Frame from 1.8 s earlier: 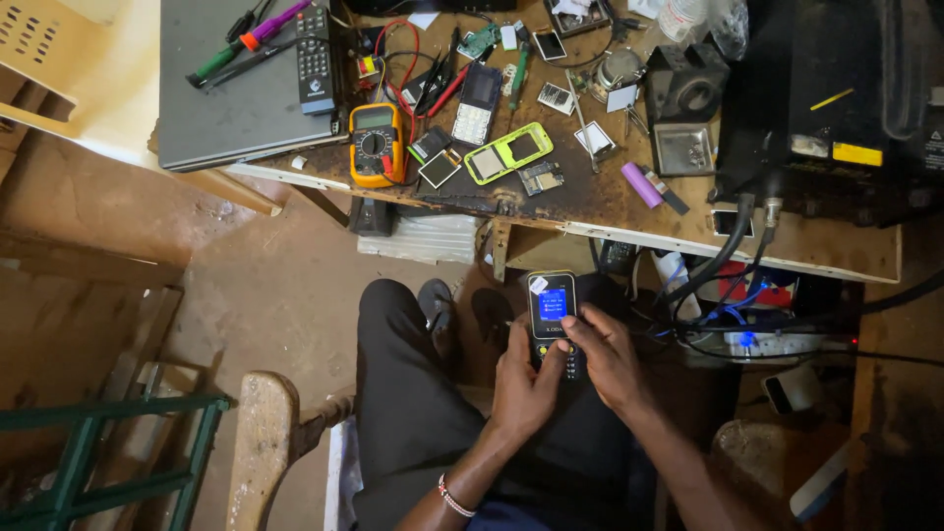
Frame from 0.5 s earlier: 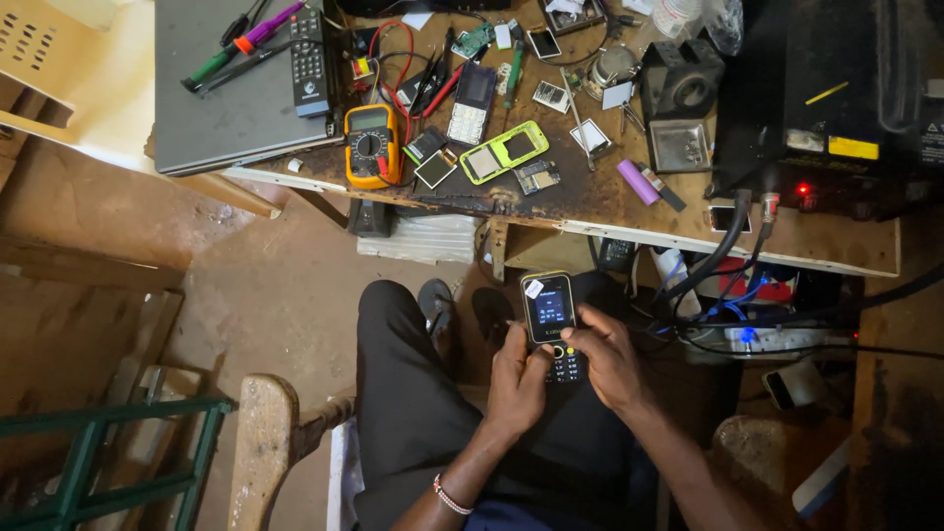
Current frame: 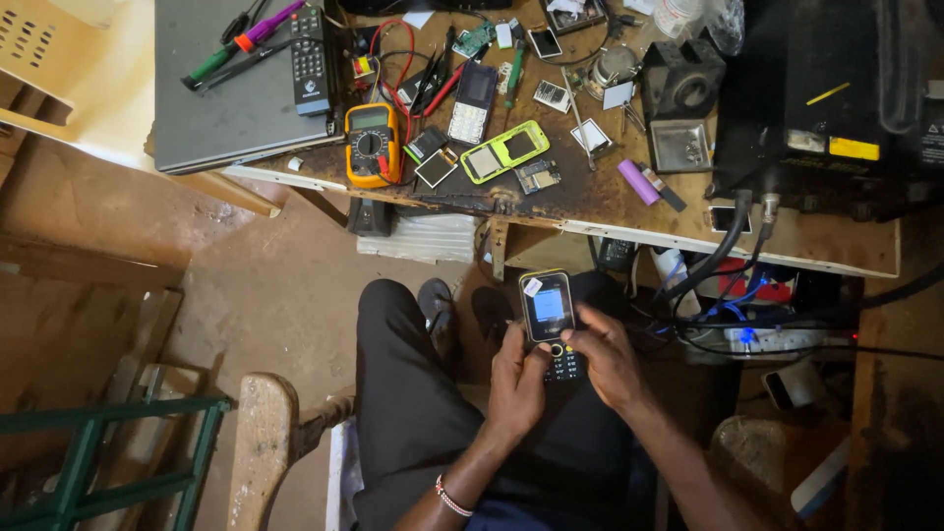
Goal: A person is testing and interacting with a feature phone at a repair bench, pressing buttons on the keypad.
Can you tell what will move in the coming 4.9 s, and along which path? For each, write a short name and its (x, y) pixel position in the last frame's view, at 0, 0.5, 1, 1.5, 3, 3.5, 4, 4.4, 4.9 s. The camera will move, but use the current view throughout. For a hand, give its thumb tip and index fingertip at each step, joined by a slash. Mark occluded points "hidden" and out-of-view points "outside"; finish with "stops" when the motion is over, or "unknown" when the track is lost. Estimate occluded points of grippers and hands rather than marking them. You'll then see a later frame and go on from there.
left hand: (542, 347)/(550, 331) (535, 338)/(542, 314) (533, 339)/(540, 315) (541, 339)/(548, 315) (536, 345)/(546, 322) (540, 345)/(548, 318) stops

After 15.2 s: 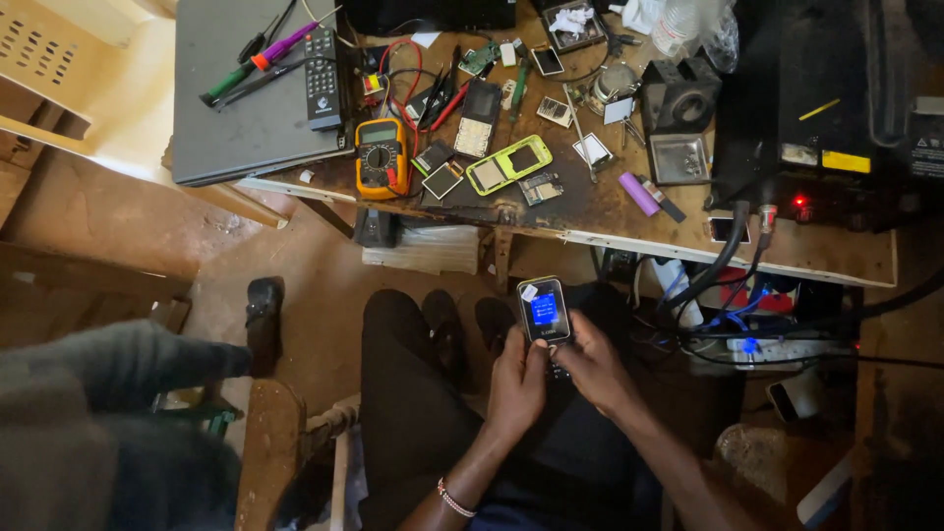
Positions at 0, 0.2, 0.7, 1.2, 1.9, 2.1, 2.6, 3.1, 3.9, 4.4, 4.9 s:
left hand: (541, 343)/(546, 331) (537, 341)/(548, 330) (540, 340)/(550, 327) (544, 343)/(546, 332) (547, 343)/(550, 334) (546, 341)/(550, 328) (546, 342)/(549, 328) (545, 344)/(547, 328) (544, 343)/(546, 339) (543, 342)/(545, 338) (542, 344)/(538, 352)

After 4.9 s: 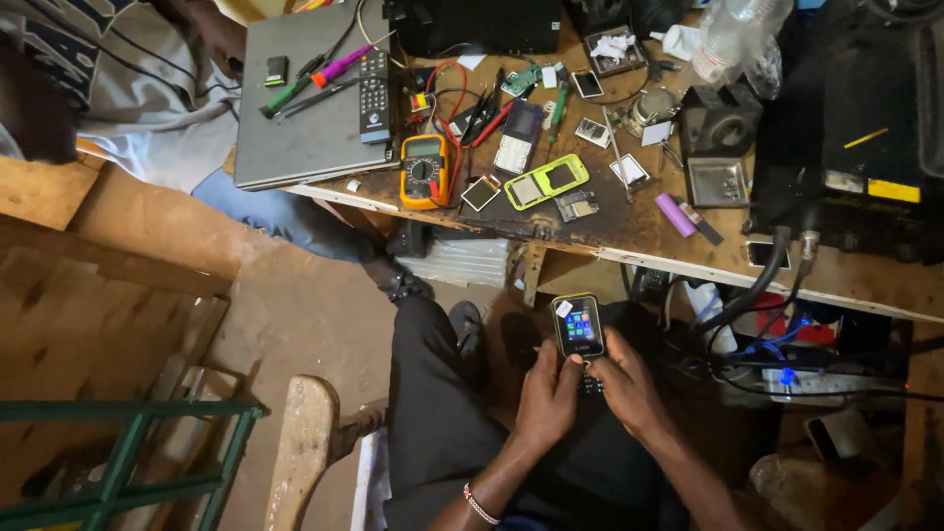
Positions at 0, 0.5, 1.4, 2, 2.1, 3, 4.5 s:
left hand: (575, 358)/(571, 366) (576, 357)/(577, 357) (575, 358)/(579, 356) (576, 357)/(578, 353) (577, 358)/(581, 346) (578, 357)/(578, 338) (581, 360)/(580, 338)

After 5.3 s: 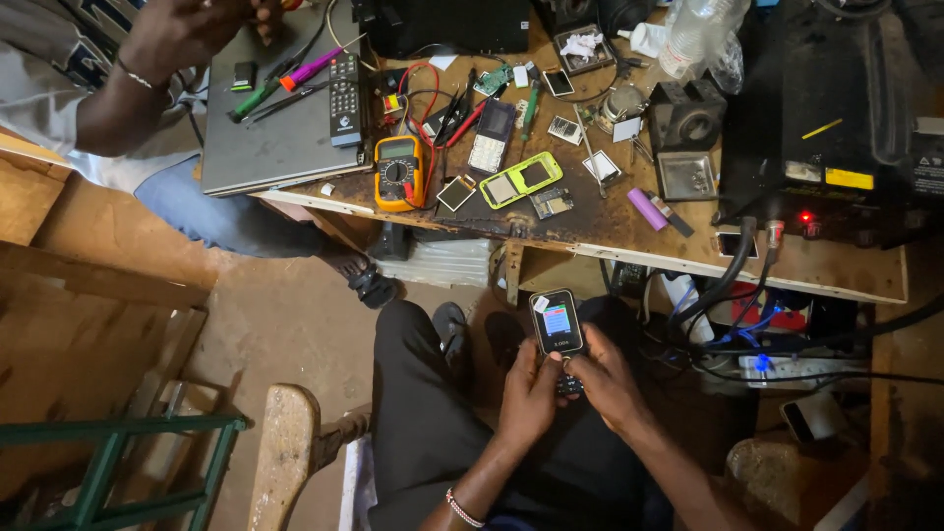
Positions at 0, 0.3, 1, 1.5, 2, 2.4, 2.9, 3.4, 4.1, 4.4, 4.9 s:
left hand: (557, 353)/(563, 342) (558, 354)/(563, 345) (558, 357)/(562, 335) (556, 369)/(561, 340) (555, 370)/(563, 341) (554, 371)/(562, 342) (553, 370)/(560, 337) (553, 361)/(557, 336) (552, 369)/(550, 338) (554, 375)/(557, 340) (545, 379)/(546, 340)

